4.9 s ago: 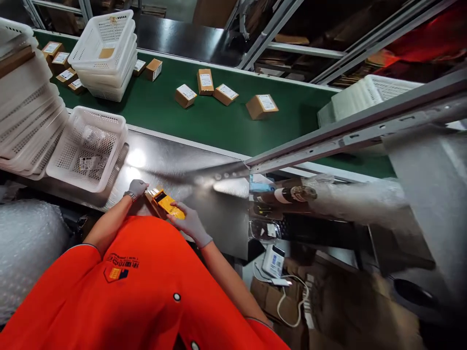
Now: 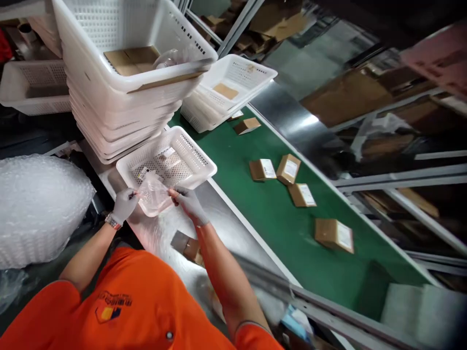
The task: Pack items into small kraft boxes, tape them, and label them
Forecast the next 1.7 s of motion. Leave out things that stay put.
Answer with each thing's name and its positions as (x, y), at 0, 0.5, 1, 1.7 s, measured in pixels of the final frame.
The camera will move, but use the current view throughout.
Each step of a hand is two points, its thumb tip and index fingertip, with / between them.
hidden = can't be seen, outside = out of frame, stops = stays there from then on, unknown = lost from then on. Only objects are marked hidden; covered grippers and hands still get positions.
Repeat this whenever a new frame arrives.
clear bubble wrap pouch: (153, 193) (129, 197) (135, 196) (184, 187)
small packaged item: (169, 157) (169, 157) (165, 157) (207, 215)
left hand: (141, 193)/(135, 200) (126, 198)/(124, 206) (131, 193)/(130, 199) (182, 195)/(181, 199)
right hand: (167, 189)/(167, 195) (174, 176)/(170, 174) (167, 165)/(167, 155) (187, 217)/(191, 202)

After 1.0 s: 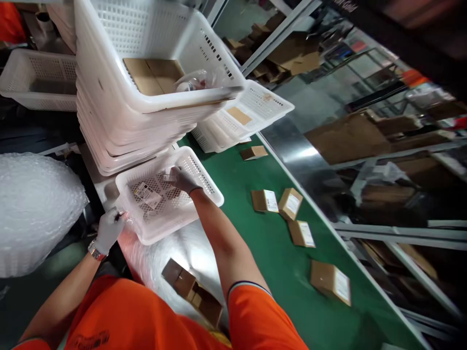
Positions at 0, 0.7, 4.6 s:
clear bubble wrap pouch: (130, 217) (187, 219) hidden
small packaged item: (169, 176) (218, 277) hidden
left hand: (126, 213)/(124, 220) (184, 229)/(181, 232) (180, 296)/(184, 287)
right hand: (169, 183)/(170, 172) (187, 259)/(192, 237) (186, 271)/(187, 272)

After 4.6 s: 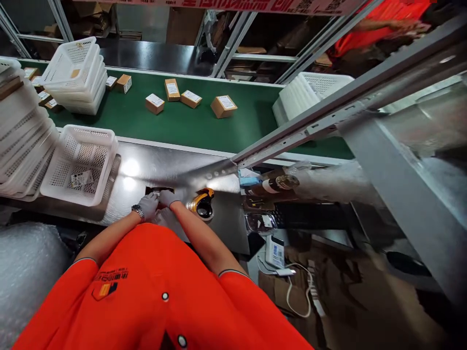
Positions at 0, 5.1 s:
yellow tape dispenser: (202, 204) (172, 210)
left hand: (158, 210)/(158, 204) (148, 193)/(146, 193)
right hand: (151, 195)/(154, 195) (170, 218)/(169, 209)

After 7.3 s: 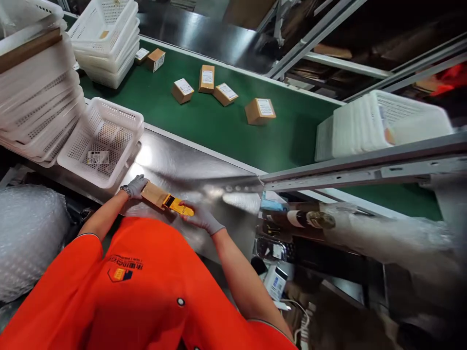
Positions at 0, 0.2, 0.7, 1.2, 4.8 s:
yellow tape dispenser: hidden (178, 205) (182, 208) (210, 200) (216, 201)
small kraft box: (154, 195) (159, 198) (161, 199) (162, 193) (159, 183)
white shipping label: (98, 157) (98, 157) (98, 157) (98, 157) (185, 200)
left hand: (143, 197)/(149, 183) (149, 204)/(157, 182) (157, 209)/(165, 188) (162, 204)/(169, 188) (192, 217)/(186, 214)

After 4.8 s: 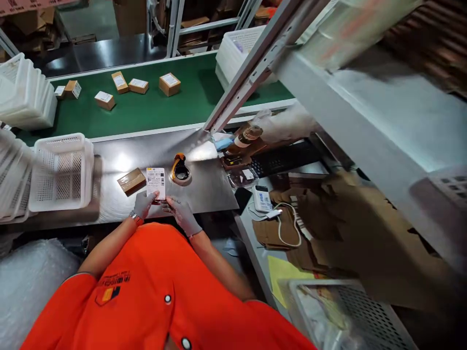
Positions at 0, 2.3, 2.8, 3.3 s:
white shipping label: (155, 183) (174, 196) (167, 190) (138, 184)
left hand: (160, 190)/(158, 191) (183, 202)/(181, 204) unknown

